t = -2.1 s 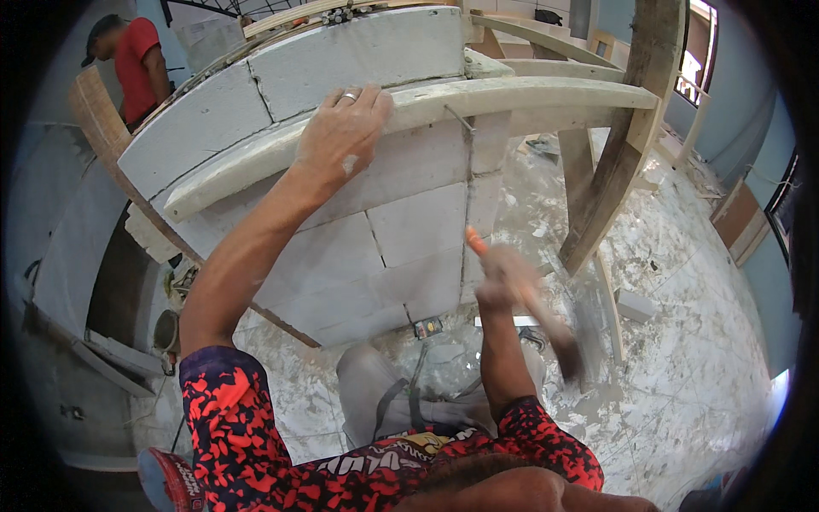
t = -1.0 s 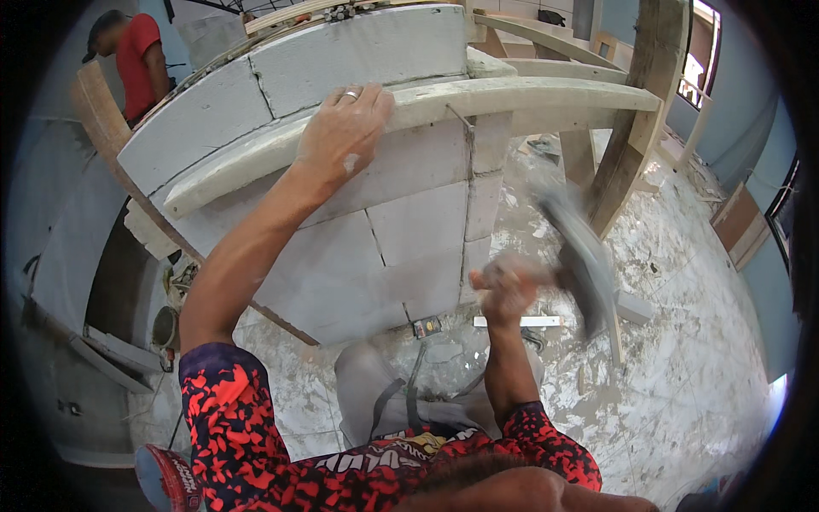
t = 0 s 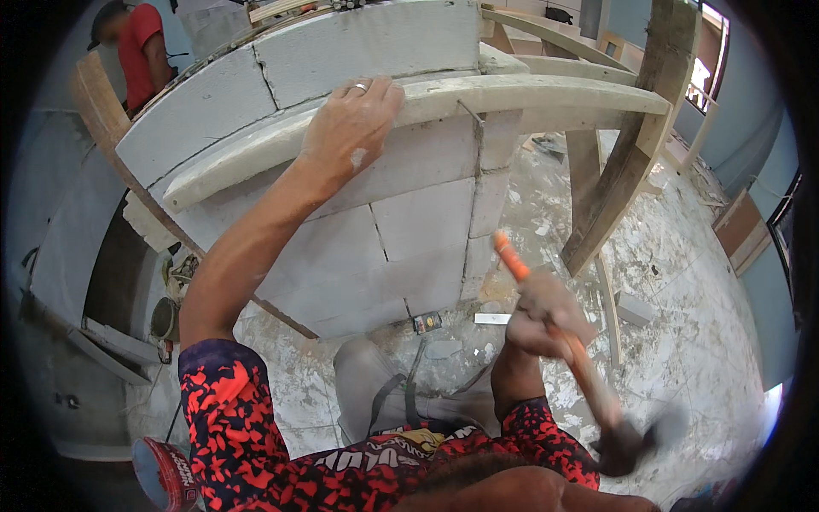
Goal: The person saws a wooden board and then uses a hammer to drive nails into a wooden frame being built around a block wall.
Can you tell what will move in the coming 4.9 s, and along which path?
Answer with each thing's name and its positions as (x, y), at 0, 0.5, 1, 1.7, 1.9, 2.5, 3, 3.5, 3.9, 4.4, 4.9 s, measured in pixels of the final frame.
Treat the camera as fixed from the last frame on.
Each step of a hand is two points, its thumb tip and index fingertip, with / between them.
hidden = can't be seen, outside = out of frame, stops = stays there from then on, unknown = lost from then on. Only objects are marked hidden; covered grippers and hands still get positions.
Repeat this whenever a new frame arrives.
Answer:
claw hammer with orange handle: (591, 381) (582, 378) (579, 374) (529, 219) (586, 380) (528, 215) (516, 197) (505, 198) (511, 189) (507, 192) (521, 210)
right hand: (542, 320)/(523, 305) (533, 299)/(515, 283) (520, 297)/(508, 289) (503, 247)/(497, 258) (548, 314)/(521, 298) (489, 236)/(493, 238) (485, 239)/(487, 223) (485, 235)/(488, 224) (488, 242)/(492, 228) (489, 233)/(489, 248) (496, 242)/(490, 253)

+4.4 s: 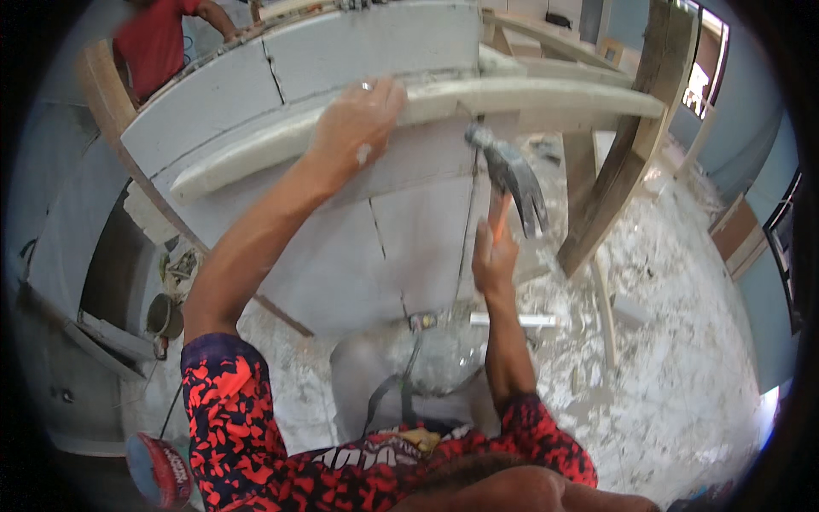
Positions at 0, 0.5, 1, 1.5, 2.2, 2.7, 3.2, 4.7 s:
claw hammer with orange handle: (503, 195) (516, 211) (533, 230) (555, 269) (548, 249) (492, 182) (501, 178) (479, 186)
right hand: (484, 234)/(485, 249) (491, 243)/(486, 253) (498, 249)/(496, 248) (508, 263)/(495, 271) (491, 237)/(492, 239) (482, 220)/(482, 223) (483, 220)/(485, 238) (470, 212)/(469, 228)

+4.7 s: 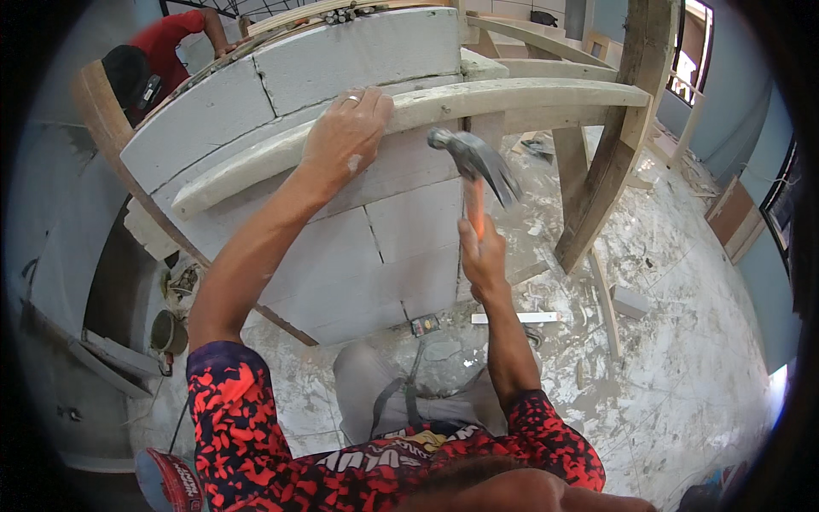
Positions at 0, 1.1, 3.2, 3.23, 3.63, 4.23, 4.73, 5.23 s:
claw hammer with orange handle: (473, 186) (516, 292) (474, 299) (477, 297) (484, 293) (518, 209) (493, 273) (497, 280)
left hand: (371, 117)/(375, 106) (350, 121)/(365, 91) (305, 119)/(307, 106) (307, 118)/(309, 106) (319, 117)/(320, 109) (329, 119)/(329, 110) (325, 119)/(325, 109) (319, 116)/(323, 102)
right hand: (467, 211)/(466, 228) (482, 294)/(474, 298) (463, 310)/(459, 319) (464, 310)/(459, 318) (476, 315)/(468, 312) (482, 236)/(480, 219) (482, 295)/(472, 274) (492, 292)/(479, 302)

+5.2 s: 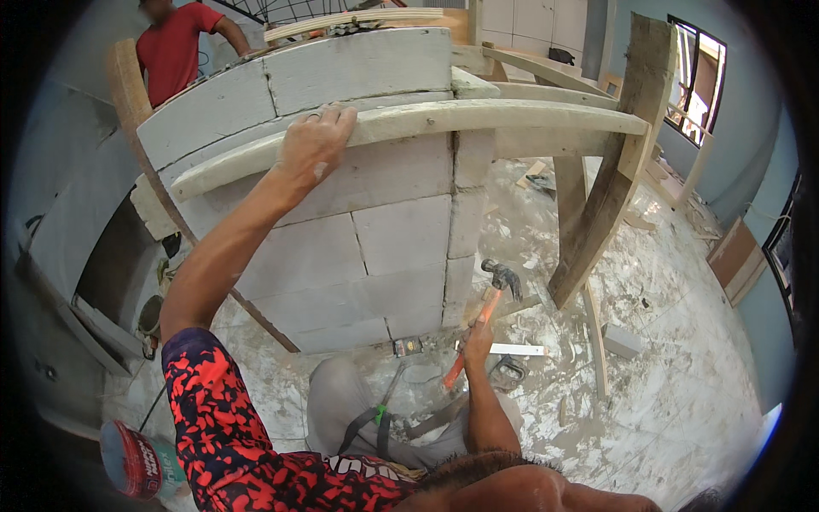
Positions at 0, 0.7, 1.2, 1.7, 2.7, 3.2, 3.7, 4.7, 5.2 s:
claw hammer with orange handle: (486, 307) (478, 312) (479, 313) (478, 313) (478, 316) (468, 316) stops
left hand: (336, 129)/(342, 117) (333, 132)/(346, 113) (332, 139)/(343, 118) (336, 149)/(340, 122) (328, 150)/(340, 115) stops
right hand: (480, 319)/(467, 327) (474, 318)/(465, 329) (472, 319)/(463, 329) (472, 318)/(465, 329) (472, 320)/(464, 325) (467, 319)/(459, 329) (467, 320)/(457, 330) (463, 317)/(457, 325) (460, 321)/(453, 330)

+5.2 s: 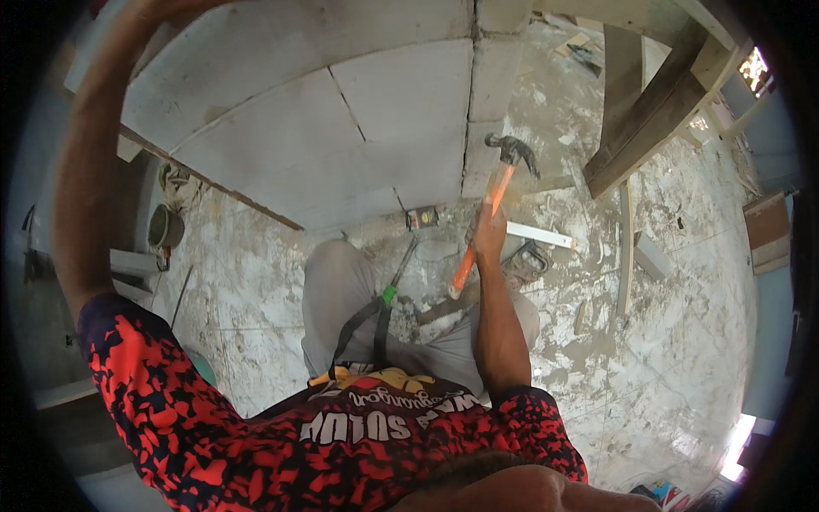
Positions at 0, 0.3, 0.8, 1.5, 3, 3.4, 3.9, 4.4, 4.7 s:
claw hammer with orange handle: (496, 195) (494, 196) (479, 211) (487, 222) (482, 200) (481, 197) (513, 179) (540, 70) (571, 146)
right hand: (487, 201)/(477, 210) (487, 200)/(478, 213) (467, 230)/(459, 245) (473, 239)/(466, 255) (474, 206)/(473, 215) (473, 203)/(473, 215) (503, 199)/(497, 186) (500, 108)/(487, 104) (482, 134)/(488, 118)

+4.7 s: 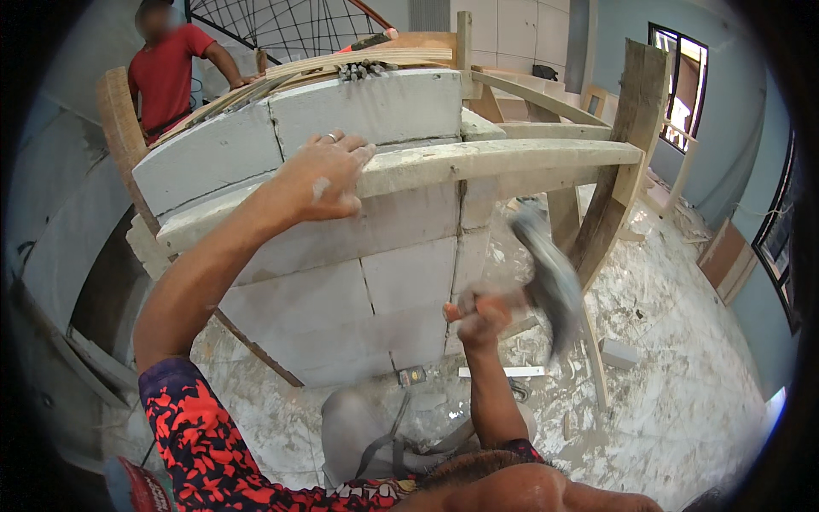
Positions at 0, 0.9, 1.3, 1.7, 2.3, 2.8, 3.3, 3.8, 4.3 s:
claw hammer with orange handle: (520, 297) (472, 247) (487, 250) (488, 260) (465, 229) (524, 301) (464, 221) (497, 257) (464, 215)
left hand: (341, 197)/(365, 147) (337, 199)/(364, 149) (334, 197)/(363, 144) (332, 188)/(360, 143) (339, 192)/(361, 141) (336, 186)/(358, 141) (337, 187)/(357, 140) (336, 188)/(356, 142) (329, 180)/(360, 140)
right hand: (467, 303)/(465, 291) (463, 277)/(462, 252) (473, 279)/(462, 263) (469, 290)/(451, 288) (449, 270)/(444, 269) (458, 291)/(447, 285) (449, 265)/(443, 266) (447, 269)/(444, 268) (447, 258)/(459, 233)

